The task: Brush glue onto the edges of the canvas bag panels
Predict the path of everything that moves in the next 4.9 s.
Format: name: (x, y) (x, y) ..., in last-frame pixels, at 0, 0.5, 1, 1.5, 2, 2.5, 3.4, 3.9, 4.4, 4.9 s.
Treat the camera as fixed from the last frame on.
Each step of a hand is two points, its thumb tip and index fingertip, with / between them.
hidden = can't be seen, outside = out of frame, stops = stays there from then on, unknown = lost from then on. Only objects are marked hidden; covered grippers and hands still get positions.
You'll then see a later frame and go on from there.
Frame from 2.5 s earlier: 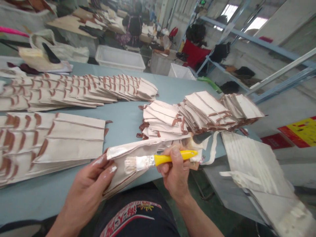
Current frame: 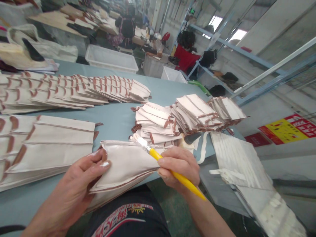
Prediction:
yellow-handled glue brush: (167, 166) (158, 130) (169, 148) (156, 186) (150, 178) (162, 162) (168, 168) (173, 141) (184, 150) (173, 168)
canvas bag panel with brown trim: (131, 168) (135, 161) (137, 178) (123, 174) (123, 178) (135, 180) (139, 185) (144, 178) (145, 187) (133, 177)
left hand: (121, 169)/(107, 161) (113, 177)/(114, 172) (121, 184)/(127, 184) (115, 188)/(117, 200) (115, 188)/(116, 195) (122, 176)/(125, 172) (133, 184)/(126, 180) (129, 185)/(132, 172) (132, 184)/(132, 193) (128, 186)/(127, 200)
right hand: (153, 167)/(149, 164) (154, 127)/(146, 128) (173, 147)/(160, 144) (151, 182)/(138, 185) (157, 172)/(144, 182) (180, 147)/(164, 160) (173, 174)/(156, 173) (169, 139)/(160, 136) (190, 142)/(176, 149) (184, 154)/(169, 170)

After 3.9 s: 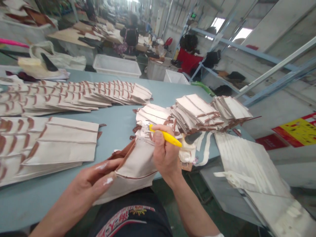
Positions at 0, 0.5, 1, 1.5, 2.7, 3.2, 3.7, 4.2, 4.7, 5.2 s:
yellow-handled glue brush: (162, 134) (171, 143) (160, 158) (145, 161) (150, 157) (150, 159) (142, 141) (151, 129) (158, 161) (150, 161)
canvas bag panel with brown trim: (134, 168) (138, 180) (127, 169) (127, 177) (133, 177) (133, 177) (131, 175) (134, 157) (132, 172) (129, 164)
left hand: (121, 174)/(126, 165) (126, 175)/(126, 184) (121, 176)/(120, 188) (122, 175)/(128, 177) (123, 165)/(126, 167) (124, 164)/(122, 168) (122, 163)/(125, 163) (122, 178)/(129, 172) (120, 172)/(121, 177) (119, 170)/(123, 175)
right hand: (157, 132)/(150, 130) (177, 134)/(165, 142) (169, 145)/(157, 161) (160, 144)/(149, 159) (152, 155)/(143, 160) (147, 163)/(137, 168) (141, 142)/(133, 139) (149, 126)/(143, 128) (155, 157)/(144, 162) unknown

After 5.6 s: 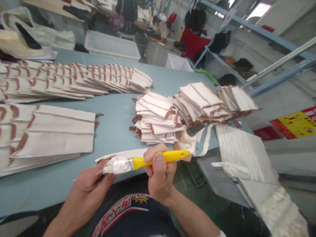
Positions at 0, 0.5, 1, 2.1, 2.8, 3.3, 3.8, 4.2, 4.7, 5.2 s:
yellow-handled glue brush: (147, 161) (152, 149) (141, 141) (159, 163) (155, 185) (123, 197) (162, 154) (166, 153) (144, 152) (180, 151)
canvas bag panel with brown trim: (127, 161) (127, 162) (133, 167) (139, 168) (128, 161) (126, 159) (120, 144) (93, 113) (84, 121) (74, 130)
left hand: (119, 169)/(124, 171) (113, 172)/(116, 175) (122, 171)/(127, 173) (121, 180)/(119, 167) (118, 168)/(111, 158) (119, 168)/(117, 161) (106, 128)/(106, 127) (67, 122)/(68, 114) unknown
right hand: (156, 153)/(143, 162) (152, 133)/(149, 149) (146, 121)/(140, 139) (146, 169)/(140, 172) (139, 197)/(142, 189) (105, 199)/(105, 194) (170, 150)/(158, 152) (173, 146)/(167, 149) (147, 143)/(144, 150) (194, 144)/(182, 152)

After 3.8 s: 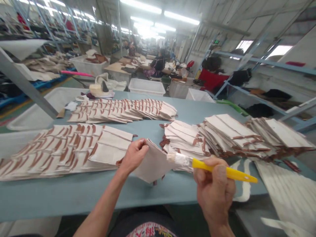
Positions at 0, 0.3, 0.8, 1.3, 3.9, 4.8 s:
yellow-handled glue brush: (210, 167) (207, 172) (184, 169) (217, 177) (216, 155) (195, 156)
canvas bag panel with brown trim: (151, 163) (133, 132) (126, 138) (120, 143) stops
canvas bag panel with brown trim: (182, 131) (182, 131) (182, 131) (182, 131) (168, 174) (154, 189)
left hand: (152, 144)/(150, 144) (127, 137)/(128, 132) unknown
right hand: (218, 163)/(204, 167) (215, 165)/(206, 170) (189, 161)/(182, 169) (233, 172)/(219, 179) (196, 163)/(196, 161) (193, 157)/(183, 151)

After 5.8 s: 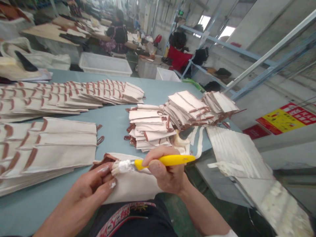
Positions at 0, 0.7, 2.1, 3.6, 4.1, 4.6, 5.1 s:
yellow-handled glue brush: (152, 163) (156, 168) (141, 161) (139, 173) (141, 151) (129, 149) (138, 152)
canvas bag panel with brown trim: (133, 183) (132, 188) (129, 182) (128, 168) (126, 173) (129, 179) (133, 186)
left hand: (123, 178)/(123, 179) (119, 174)/(125, 170) (113, 167)/(119, 161) (112, 181)/(117, 180) (110, 182)/(110, 190) unknown
right hand: (147, 162)/(139, 170) (142, 163)/(136, 171) (149, 151)/(140, 162) (147, 156)/(139, 171) (145, 139)/(141, 154) (133, 131)/(133, 148) (139, 141)/(135, 155)

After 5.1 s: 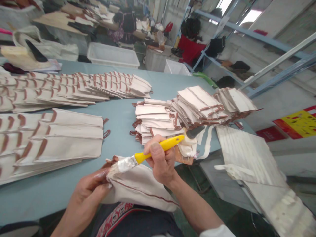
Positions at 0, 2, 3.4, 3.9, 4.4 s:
yellow-handled glue brush: (146, 155) (166, 144) (145, 157) (159, 139) (159, 153)
canvas bag panel with brown trim: (138, 186) hidden (126, 176) (131, 169) (129, 154)
right hand: (148, 143)/(142, 157) (170, 136)/(157, 144) (139, 156)/(131, 163) (165, 134)/(154, 141) (153, 157)/(143, 155)

